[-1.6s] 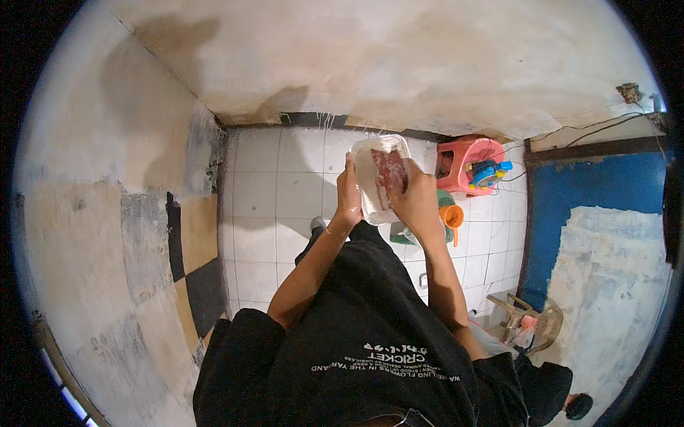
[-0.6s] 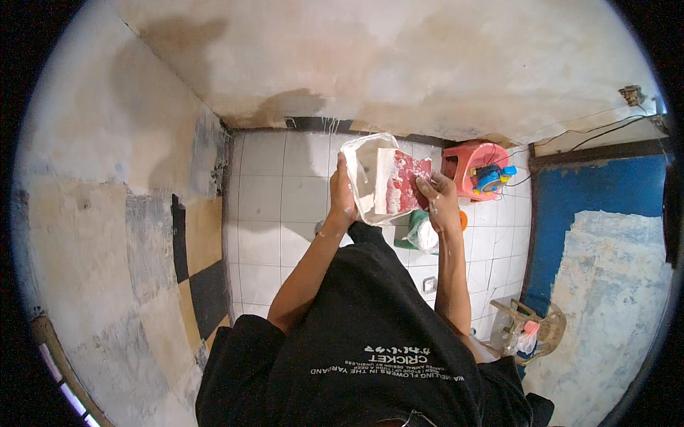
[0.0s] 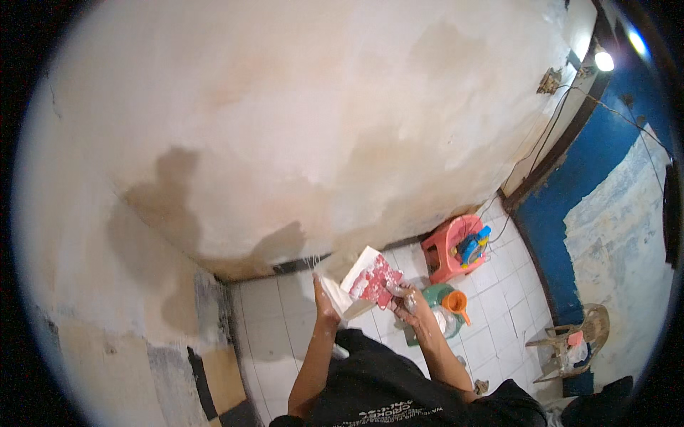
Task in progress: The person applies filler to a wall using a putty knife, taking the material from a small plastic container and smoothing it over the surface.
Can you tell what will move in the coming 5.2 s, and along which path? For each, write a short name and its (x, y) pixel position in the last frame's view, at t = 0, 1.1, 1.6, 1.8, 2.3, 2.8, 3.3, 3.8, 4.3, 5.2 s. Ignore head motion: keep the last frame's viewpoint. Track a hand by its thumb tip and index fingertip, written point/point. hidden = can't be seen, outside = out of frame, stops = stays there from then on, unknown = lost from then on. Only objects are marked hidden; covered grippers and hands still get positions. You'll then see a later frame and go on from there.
white plastic filler container: (342, 284) (320, 315) (281, 341) (279, 340) (262, 340) (273, 332) (271, 334) (273, 336) (271, 336) (267, 333)
red putty knife: (373, 278) hidden hidden hidden outside hidden hidden hidden outside hidden
left hand: (315, 272)/(338, 259) (285, 310)/(310, 296) (249, 337)/(268, 323) (246, 335)/(264, 322) (228, 333)/(246, 317) (240, 325)/(260, 311) (237, 328)/(258, 315) (239, 327)/(259, 313) (236, 327)/(257, 314) (237, 324)/(253, 312)

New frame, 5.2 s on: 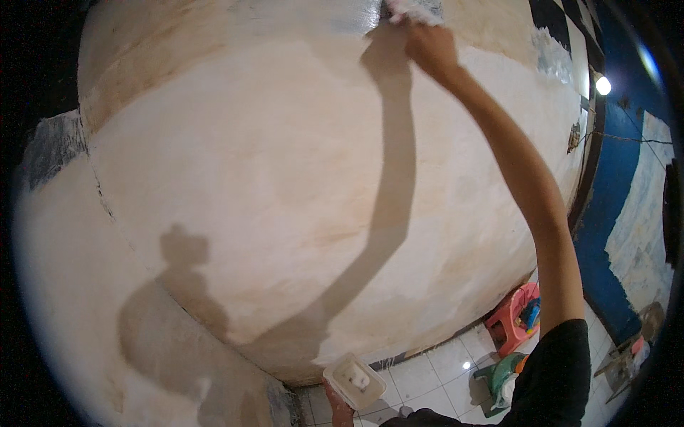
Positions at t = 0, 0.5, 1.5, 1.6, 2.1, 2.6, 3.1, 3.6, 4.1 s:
white plastic filler container: (355, 381) (372, 373) (392, 361) (392, 360) (393, 359) (393, 365) (375, 392) (370, 391) (363, 388)
red putty knife: (411, 12) (434, 9) (440, 49) (444, 27) (399, 45) (352, 63) (379, 10) outside outside
left hand: (326, 373)/(340, 363) (342, 364)/(358, 354) (363, 356)/(379, 347) (363, 355)/(379, 346) (364, 354)/(382, 342) (363, 361)/(378, 351) (344, 390)/(359, 376) (338, 389)/(353, 373) (342, 383)/(352, 374)
right hand: (412, 39)/(408, 26) (436, 19)/(433, 9) (443, 68)/(431, 54) (449, 43)/(438, 28) (395, 69)/(391, 58) (365, 83)/(354, 72) (373, 35)/(372, 27) (388, 0)/outside (448, 5)/(450, 1)

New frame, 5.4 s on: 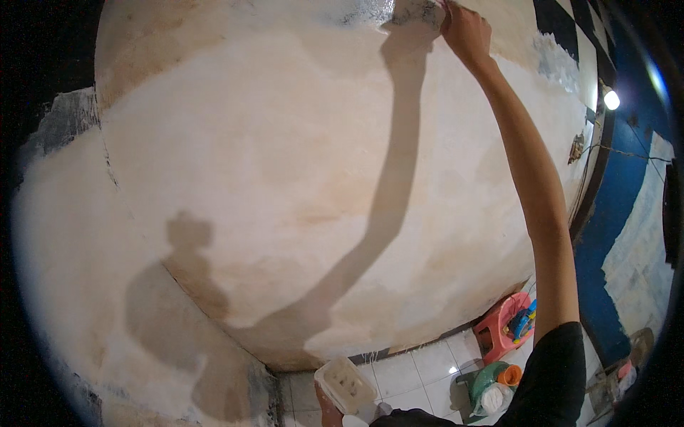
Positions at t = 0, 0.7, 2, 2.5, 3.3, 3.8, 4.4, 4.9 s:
white plastic filler container: (346, 385) (344, 384) (373, 356) (363, 371) (366, 365) (365, 384) (386, 364) (403, 355)
red putty knife: (446, 5) (457, 20) (425, 30) (500, 39) (466, 34) (528, 60) (448, 24) (481, 9)
left hand: (314, 376)/(333, 365) (312, 379)/(331, 367) (349, 344)/(361, 338) (350, 358)/(361, 353) (342, 353)/(357, 346) (341, 357)/(356, 350) (366, 346)/(381, 338) (382, 344)/(398, 336)
right hand: (448, 14)/(447, 12) (457, 34)/(451, 19) (436, 45)/(431, 38) (513, 40)/(504, 37) (470, 23)/(468, 35) (538, 56)/(529, 53) (453, 50)/(448, 39) (485, 19)/(483, 14)

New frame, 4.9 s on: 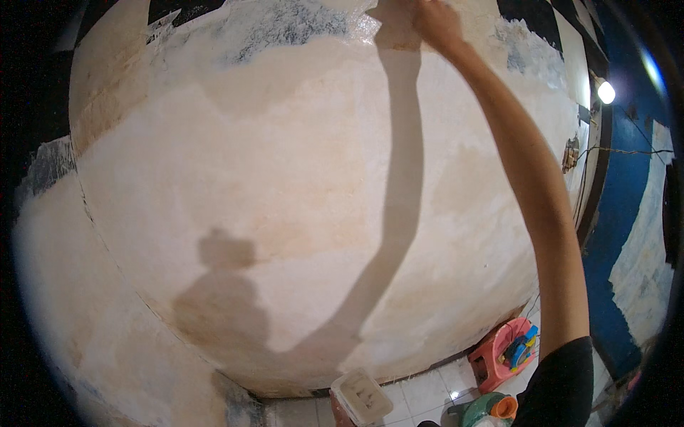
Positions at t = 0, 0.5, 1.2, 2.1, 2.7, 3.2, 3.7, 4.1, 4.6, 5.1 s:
white plastic filler container: (361, 396) (358, 395) hidden (328, 405) (309, 410) (327, 406) (349, 394) (360, 396) (358, 397) (353, 396)
red putty knife: (415, 3) (411, 15) (405, 32) (262, 97) (329, 48) (449, 36) (439, 99) (459, 35) (491, 44) (358, 128)
left hand: (338, 384)/(357, 376) (325, 388)/(345, 377) unknown
right hand: (420, 13)/(419, 9) outside (415, 59)/(409, 43) (274, 118)/(262, 101) (342, 81)/(330, 62) (462, 50)/(451, 34) (470, 119)/(449, 99) (468, 48)/(465, 39) (492, 59)/(486, 48) (374, 150)/(370, 138)

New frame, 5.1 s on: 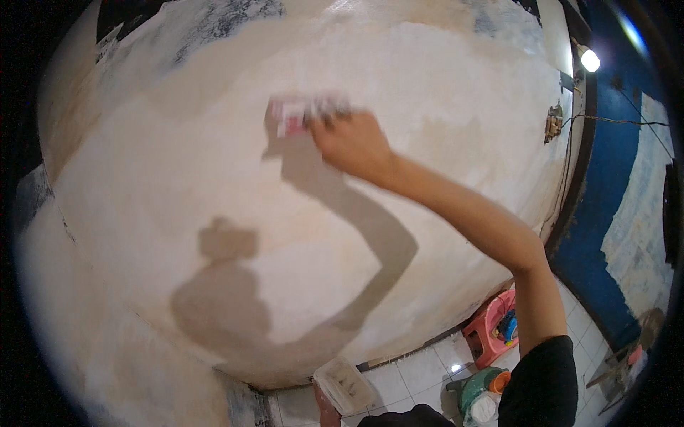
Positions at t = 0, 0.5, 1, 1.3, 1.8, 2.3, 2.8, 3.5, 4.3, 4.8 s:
white plastic filler container: (344, 385) (345, 402) (327, 414) (326, 423) (329, 426) outside (320, 425) outside stops
red putty knife: (308, 112) (370, 357) (342, 416) outside outside outside (345, 426) (322, 422) stops
left hand: (312, 381)/(329, 370) (311, 400)/(330, 386) (290, 411)/(312, 395) (290, 421)/(316, 406) (295, 423)/(322, 411) (303, 423)/(330, 413) (289, 422)/(310, 411) outside/(284, 417) outside/(289, 420) outside/(289, 418)
right hand: (328, 135)/(322, 122) (379, 352)/(377, 353) (354, 412)/(356, 409) outside/(331, 426) (340, 426)/(337, 424) (350, 425)/(344, 423) (354, 419)/(351, 416) (335, 421)/(327, 414) outside/(325, 421) (333, 425)/(329, 420)

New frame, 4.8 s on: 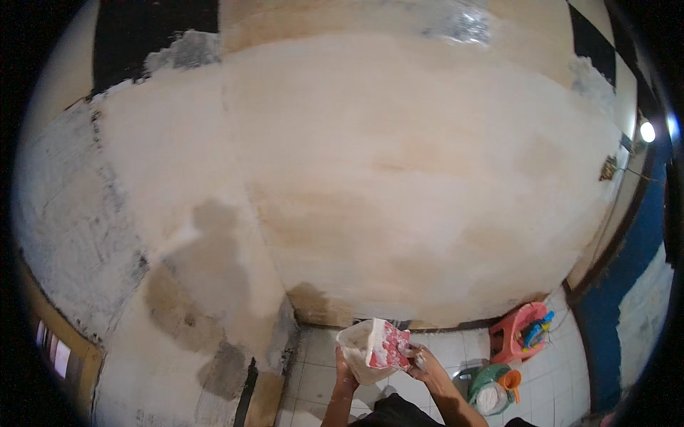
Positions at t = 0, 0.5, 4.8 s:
red putty knife: (389, 345) (395, 341) (178, 56)
right hand: (400, 347)/(396, 343) (408, 344)/(404, 337) (193, 69)/(188, 61)

